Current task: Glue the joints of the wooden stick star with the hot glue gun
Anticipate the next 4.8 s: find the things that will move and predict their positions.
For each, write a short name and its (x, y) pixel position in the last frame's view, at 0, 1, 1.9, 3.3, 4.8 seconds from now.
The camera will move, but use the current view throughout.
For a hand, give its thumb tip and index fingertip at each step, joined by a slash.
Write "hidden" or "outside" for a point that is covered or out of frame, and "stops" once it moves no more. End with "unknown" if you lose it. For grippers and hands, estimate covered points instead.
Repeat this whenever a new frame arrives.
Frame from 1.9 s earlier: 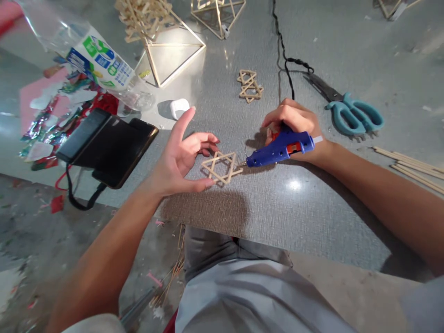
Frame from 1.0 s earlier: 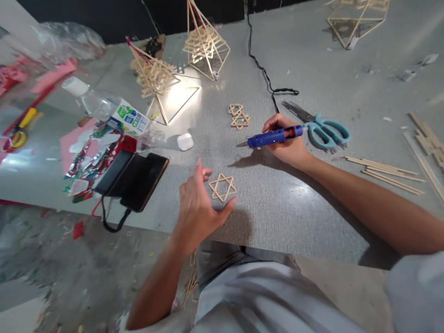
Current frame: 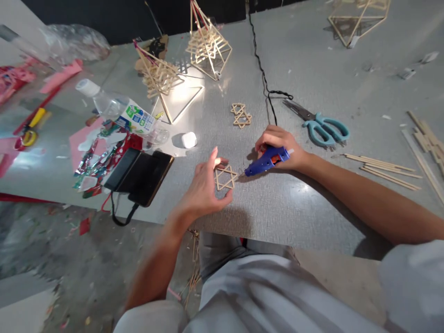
large six-pointed wooden stick star: (225, 177) (224, 179) (218, 179) (219, 188) (229, 193)
left hand: (230, 189)/(219, 147) (222, 198)/(197, 167) (229, 188)/(191, 164) (219, 202)/(188, 166) (242, 197)/(202, 184)

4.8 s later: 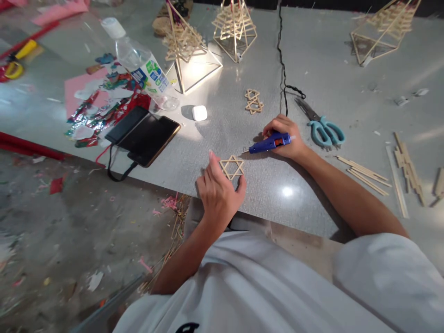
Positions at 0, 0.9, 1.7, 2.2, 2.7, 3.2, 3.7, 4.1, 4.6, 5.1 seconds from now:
blue hot glue gun: (271, 142) (266, 140) (267, 145) (273, 148) (273, 149) (270, 154) (269, 157) (270, 159) (269, 158) (268, 153)
left hand: (241, 175)/(211, 152) (228, 185)/(222, 147) (221, 174)/(237, 141) (226, 180)/(239, 154) (226, 193)/(245, 170) (225, 192)/(244, 173) stops
right hand: (261, 141)/(265, 137) (260, 138)/(261, 134) (263, 143)/(264, 139) (262, 145)/(264, 141) (261, 145)/(264, 142) (260, 146)/(261, 145) (257, 145)/(259, 148) (257, 146)/(259, 150) (257, 147)/(258, 147) (259, 143)/(259, 142)

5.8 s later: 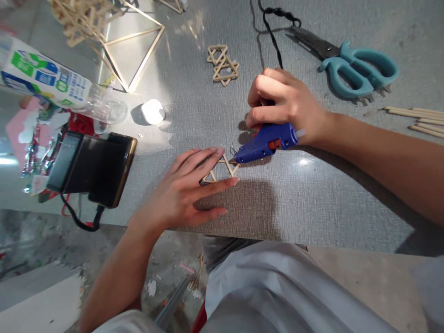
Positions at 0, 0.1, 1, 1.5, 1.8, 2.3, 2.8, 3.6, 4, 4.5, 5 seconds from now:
blue hot glue gun: (266, 142) (266, 142) (265, 139) (264, 137) (265, 139) (269, 144) (268, 144) (270, 147) (273, 134) (297, 78) (291, 84)
left hand: (226, 209)/(237, 181) (225, 209)/(237, 181) (225, 209)/(237, 181) (224, 209)/(240, 181) (225, 210)/(237, 181) (225, 209)/(236, 181) (225, 207)/(239, 181) (227, 206)/(239, 181) (227, 206)/(240, 181) (230, 205)/(238, 177) (218, 189)/(183, 136)
right hand: (246, 130)/(248, 129) (246, 130)/(249, 129) (245, 127)/(249, 130) (245, 128)/(251, 127) (245, 129)/(249, 127) (247, 130)/(250, 128) (247, 132)/(250, 128) (248, 130)/(248, 130) (250, 123)/(252, 119) (270, 74)/(273, 78) (267, 82)/(270, 84)

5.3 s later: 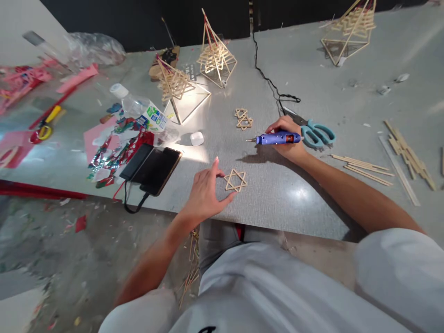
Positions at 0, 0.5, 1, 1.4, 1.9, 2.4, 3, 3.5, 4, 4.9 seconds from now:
blue hot glue gun: (277, 139) (278, 137) (276, 138) (276, 138) (275, 138) (273, 137) (268, 152) (264, 155) (267, 154) (266, 158)
large six-pointed wooden stick star: (236, 180) (246, 176) (248, 176) (247, 174) (251, 178) (252, 177) (228, 159) (231, 161) stops
left hand: (234, 192)/(218, 157) (261, 199)/(226, 175) (233, 180)/(252, 145) (243, 186)/(249, 146) (253, 193)/(231, 162) (241, 184)/(258, 149) (224, 169)/(225, 140) (225, 172)/(225, 148) (224, 171)/(220, 149) (227, 171)/(220, 149)
right hand: (265, 136)/(269, 136) (266, 136)/(269, 135) (265, 137)/(268, 136) (267, 136)/(269, 136) (266, 136)/(269, 135) (266, 137)/(267, 135) (260, 144)/(260, 143) (255, 149)/(254, 144) (258, 145)/(258, 144) (253, 147)/(258, 148)

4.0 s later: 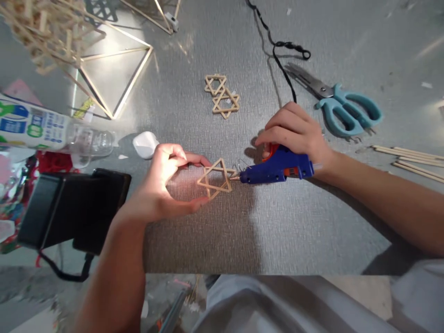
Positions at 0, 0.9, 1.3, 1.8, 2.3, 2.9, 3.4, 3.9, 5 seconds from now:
blue hot glue gun: (278, 166) (276, 172) (277, 175) (277, 176) (277, 177) (277, 177) (277, 178) (276, 173) (285, 154)
right hand: (258, 150)/(258, 148) (252, 157)/(258, 151) (250, 160)/(256, 153) (257, 156)/(257, 153) (257, 158)/(258, 155) (257, 160)/(258, 152) (254, 163)/(255, 155) (257, 158)/(256, 152) (267, 136)/(267, 140)

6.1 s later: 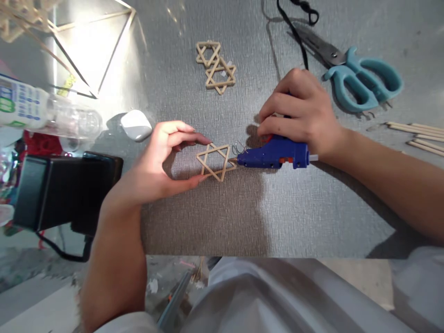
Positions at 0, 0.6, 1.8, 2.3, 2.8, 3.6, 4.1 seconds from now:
blue hot glue gun: (275, 153) (275, 155) (275, 151) (276, 129) (260, 125) (262, 130) (262, 130)
large six-pointed wooden stick star: (216, 162) (216, 161) (217, 162) (213, 164) (201, 155) (200, 155) (218, 179)
left hand: (205, 174)/(204, 142) (207, 176)/(206, 143) (210, 178)/(203, 142) (200, 177)/(202, 144) (198, 173)/(187, 131) (208, 169)/(171, 128) (219, 190)/(186, 157)
right hand: (253, 129)/(258, 133) (254, 132)/(258, 134) (256, 128)/(257, 131) (261, 114)/(259, 113) (262, 111)/(257, 96) (276, 114)/(256, 104) (274, 201)/(256, 179)

